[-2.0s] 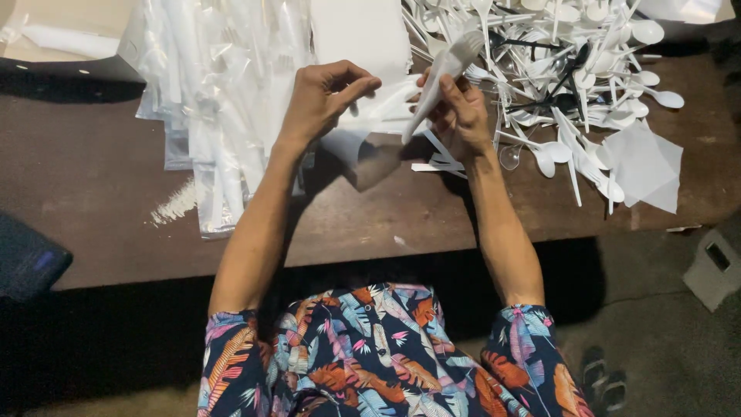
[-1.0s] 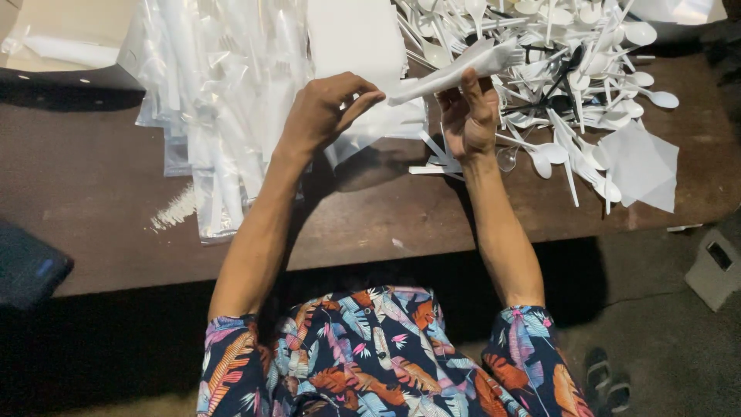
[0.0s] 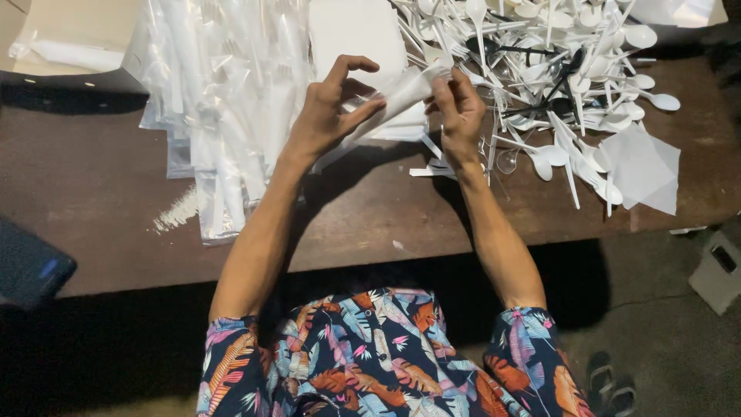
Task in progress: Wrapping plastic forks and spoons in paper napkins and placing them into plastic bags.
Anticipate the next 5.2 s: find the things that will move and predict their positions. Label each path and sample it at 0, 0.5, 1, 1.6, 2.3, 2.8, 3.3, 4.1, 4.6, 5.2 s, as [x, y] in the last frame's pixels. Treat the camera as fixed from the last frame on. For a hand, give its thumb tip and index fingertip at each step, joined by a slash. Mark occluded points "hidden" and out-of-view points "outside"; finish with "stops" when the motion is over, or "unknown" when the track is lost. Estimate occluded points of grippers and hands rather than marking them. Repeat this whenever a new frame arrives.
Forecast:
napkin-wrapped cutlery bundle: [396, 100] [377, 113] [361, 121] [372, 123] [371, 141] [370, 156] [382, 162] [387, 157] [400, 146] [420, 132]
clear plastic bag: [355, 127] [361, 122] [357, 121] [367, 121] [365, 140] [366, 154] [379, 162] [387, 152] [395, 140] [409, 131]
paper-wrapped toothpick: hidden hidden hidden hidden hidden hidden [445, 154] [441, 95] [422, 85] hidden
left hand: [384, 107]/[372, 72] [384, 107]/[373, 70] [384, 101]/[372, 71] [368, 132]/[364, 100] [377, 137]/[371, 117] [375, 151]/[372, 142] [386, 159]/[387, 145] [389, 153]/[397, 133] [401, 141]/[403, 126] [416, 130]/[418, 111]
right hand: [438, 83]/[433, 73] [430, 91]/[428, 82] [407, 101]/[407, 101] [419, 96]/[423, 93] [411, 103]/[418, 101] [438, 77]/[438, 77] [444, 161]/[449, 152] [456, 92]/[458, 81] [450, 61]/[452, 52] [442, 32]/[434, 16]

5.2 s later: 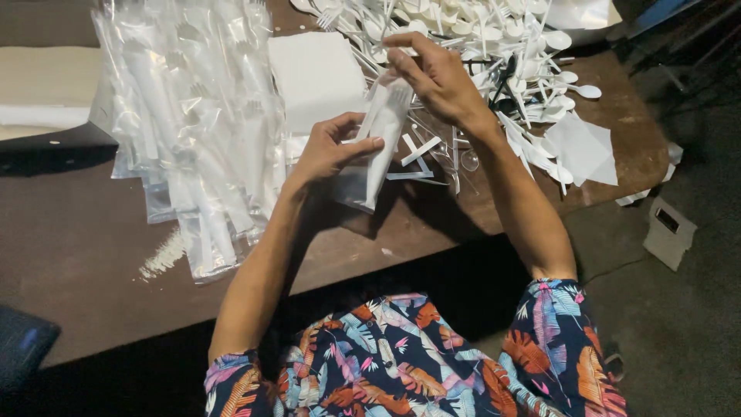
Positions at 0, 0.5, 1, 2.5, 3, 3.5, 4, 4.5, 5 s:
napkin-wrapped cutlery bundle: [386, 145] [387, 138] [361, 105] hidden hidden hidden hidden hidden hidden
clear plastic bag: [375, 145] [376, 138] [356, 102] hidden hidden hidden hidden hidden hidden
white paper napkin: hidden hidden hidden hidden hidden [325, 93] [329, 93] [356, 210] [359, 211]
left hand: [381, 143]/[380, 127] [382, 143]/[375, 123] [362, 123]/[350, 103] unknown
right hand: [391, 56]/[381, 43] [383, 67]/[367, 50] [381, 84]/[376, 64] [195, 106]/[216, 111] [221, 88]/[239, 88] [331, 134]/[327, 96] [360, 124]/[344, 107] [374, 237]/[363, 214] [366, 236]/[356, 196]

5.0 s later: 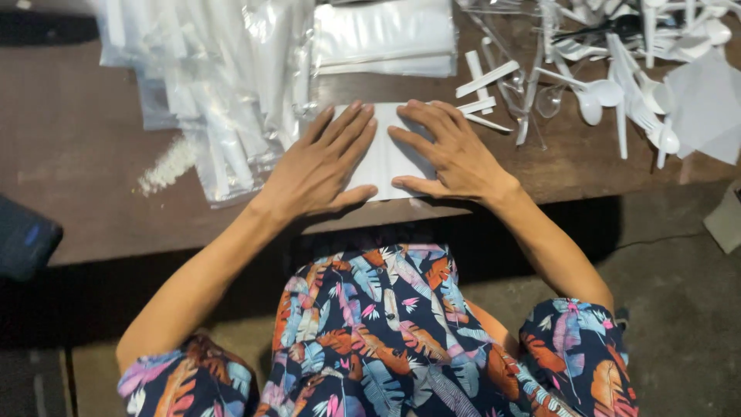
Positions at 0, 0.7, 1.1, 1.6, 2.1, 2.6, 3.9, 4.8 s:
white plastic fork: hidden hidden hidden hidden hidden outside [392, 5] [380, 70]
white plastic spoon: hidden hidden hidden hidden hidden hidden [370, 18] [375, 68]
left hand: [375, 190]/[377, 124] [414, 119]/[404, 84] [471, 25]/[477, 8] outside outside outside outside [343, 28]/[333, 15]
right hand: [392, 183]/[387, 131] [497, 29]/[506, 11] outside outside outside outside [439, 36]/[427, 31] [411, 103]/[404, 91]

